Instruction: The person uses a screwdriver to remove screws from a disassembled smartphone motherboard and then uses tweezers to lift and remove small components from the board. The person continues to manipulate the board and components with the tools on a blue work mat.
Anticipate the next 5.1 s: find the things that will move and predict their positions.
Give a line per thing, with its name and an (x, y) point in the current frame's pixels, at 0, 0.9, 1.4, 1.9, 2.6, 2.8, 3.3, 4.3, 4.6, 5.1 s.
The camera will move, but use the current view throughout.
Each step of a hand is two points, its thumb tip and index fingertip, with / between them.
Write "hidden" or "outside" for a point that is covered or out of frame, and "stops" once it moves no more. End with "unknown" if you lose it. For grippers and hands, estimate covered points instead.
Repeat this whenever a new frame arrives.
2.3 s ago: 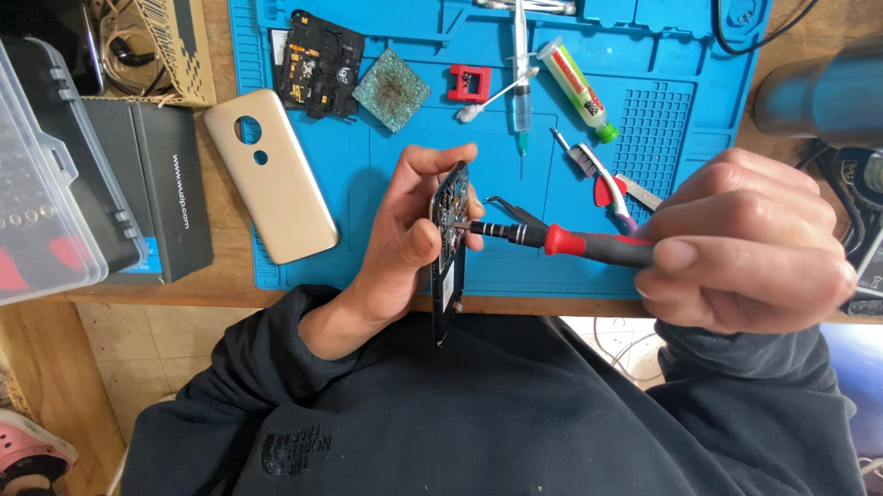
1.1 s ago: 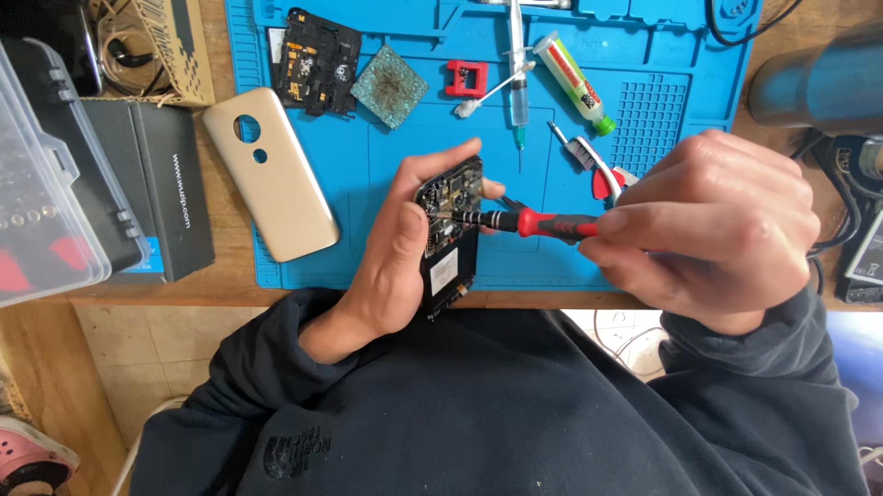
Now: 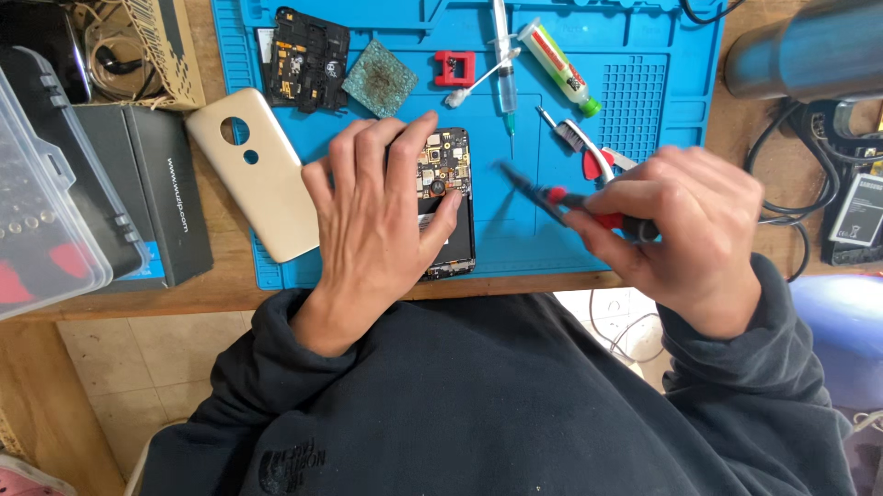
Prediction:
red and black screwdriver: (579, 205) (552, 135) (471, 136) (470, 134) hidden hidden hidden (420, 153) hidden hidden
left hand: (456, 189)/(428, 119) (429, 288)/(396, 129) (431, 265)/(364, 110) (432, 262)/(374, 110) (386, 193)/(357, 155) (396, 156)/(364, 138) (431, 173)/(441, 150) (391, 161)/(408, 143) (411, 171)/(425, 151) (446, 176)/(438, 164)
right hand: (562, 208)/(600, 198) (543, 160)/(589, 101) (458, 155)/(494, 123) (456, 154)/(489, 118) (378, 350)/(245, 105) (385, 327)/(257, 34) (692, 288)/(732, 91) (615, 211)/(642, 155) (592, 197)/(609, 162) (527, 203)/(573, 186)

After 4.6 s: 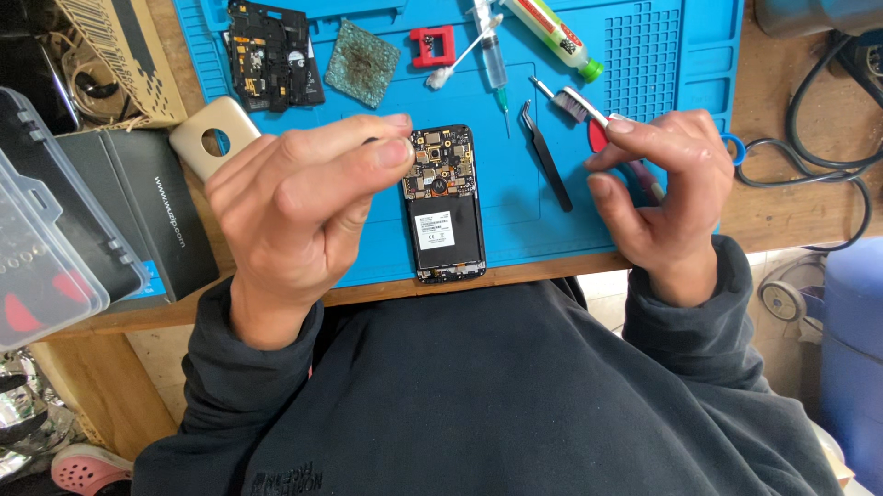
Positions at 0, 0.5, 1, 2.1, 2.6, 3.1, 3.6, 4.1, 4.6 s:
black curved tweezers: (545, 158) (545, 158) (556, 158) (501, 108) (504, 100) (500, 118) (496, 117) (473, 137) (480, 138)
left hand: (380, 174)/(390, 152) (421, 174)/(407, 164) (386, 172)/(367, 164) (337, 197)/(333, 171) (354, 171)/(353, 181) (367, 190)/(325, 165) (365, 181)/(344, 172) (326, 186)/(335, 174) (348, 170)/(329, 145)
right hand: (599, 175)/(616, 134) (534, 184)/(583, 161) (576, 162)/(600, 157) (509, 125)/(493, 115) (508, 122)/(506, 106) (489, 153)/(483, 134) (472, 147)/(481, 131) (449, 168)/(459, 144) (454, 163)/(461, 146)

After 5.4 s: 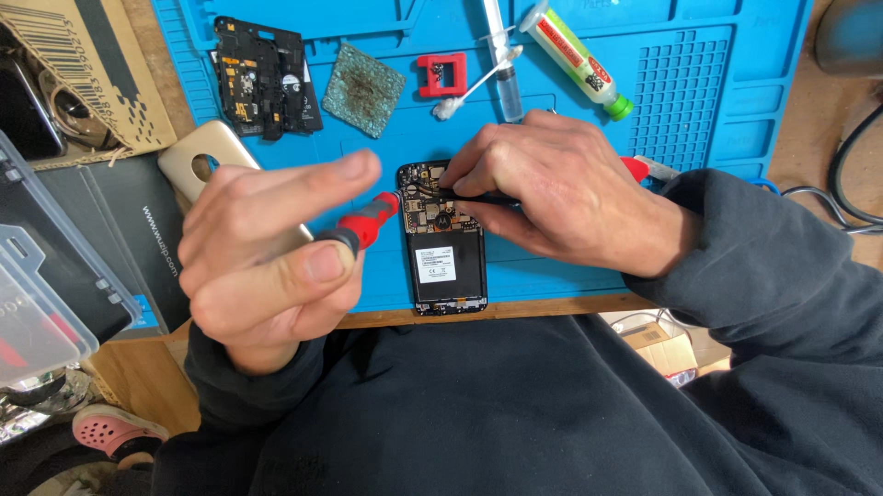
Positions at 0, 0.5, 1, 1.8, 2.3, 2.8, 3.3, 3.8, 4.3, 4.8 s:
black curved tweezers: (488, 198) (491, 198) (492, 196) (501, 162) stops
left hand: (343, 241)/(340, 256) (354, 274)/(354, 259) (351, 250)/(317, 255) (340, 249)/(333, 248) (336, 255)/(329, 269) (368, 239)/(319, 253) (375, 237)/(320, 263) (372, 245)/(318, 270) (356, 258)/(314, 262) (354, 256)/(306, 265)
right hand: (457, 210)/(469, 191) (458, 202)/(470, 188) (460, 200)/(473, 190) (488, 173)/(505, 153) stops

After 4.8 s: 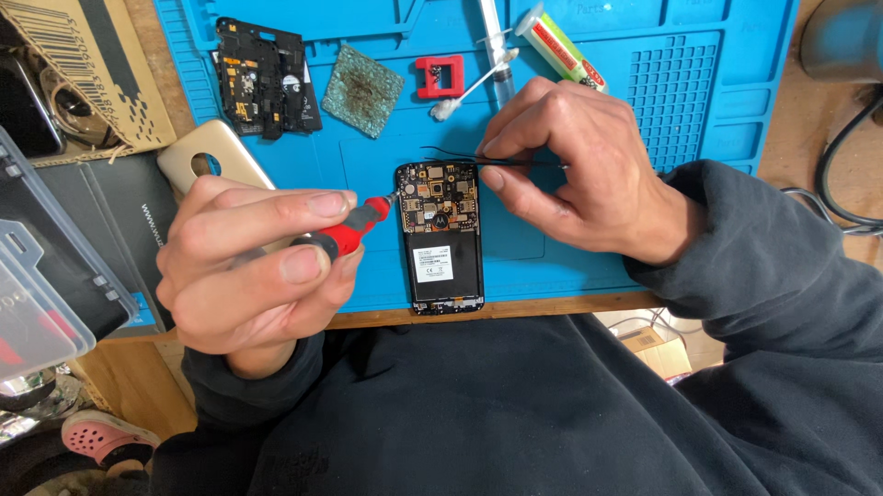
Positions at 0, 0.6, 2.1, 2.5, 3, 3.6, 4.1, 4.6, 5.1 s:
red and black screwdriver: (350, 229) (349, 228) (200, 243) (293, 228) (235, 234) (244, 209) (257, 230) (270, 250) (270, 256)
black curved tweezers: (497, 161) (496, 162) (513, 142) (522, 129) (535, 192) (549, 233) (601, 254) (590, 264) (587, 255)
left hand: (354, 251)/(308, 258) (350, 254)/(305, 258) (133, 259)/outside (309, 241)/(220, 221) (166, 245)/(32, 198) (157, 211)/(54, 141) (161, 245)/(56, 209) (186, 273)/(66, 247) (177, 289)/(66, 258)
right hand: (486, 172)/(501, 152) (484, 171)/(500, 153) (536, 174)/(520, 173) (536, 163)/(496, 143) (559, 202)/(530, 170) (515, 260)/(526, 227) (578, 264)/(615, 247) (554, 275)/(590, 244) (553, 286)/(581, 229)

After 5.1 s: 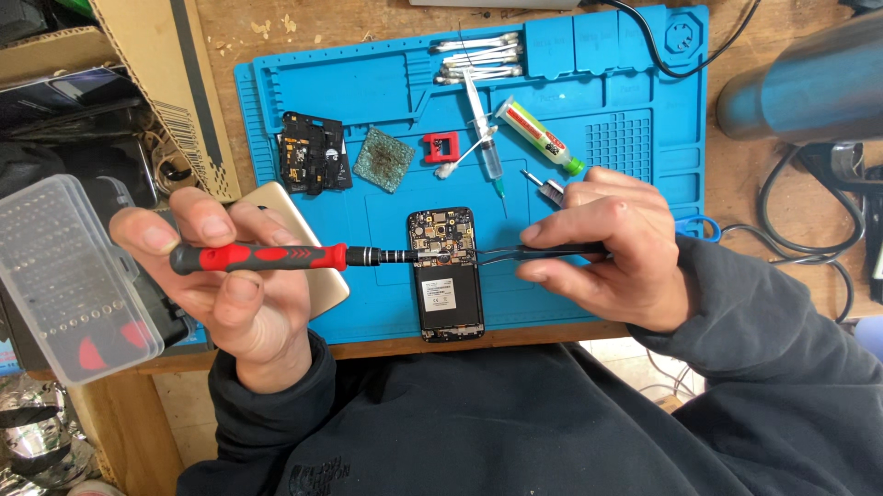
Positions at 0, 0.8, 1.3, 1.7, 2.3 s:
left hand: (240, 274)/(171, 246) (246, 278)/(172, 252) (250, 289)/(184, 258) (257, 288)/(184, 261) (261, 290)/(186, 263)

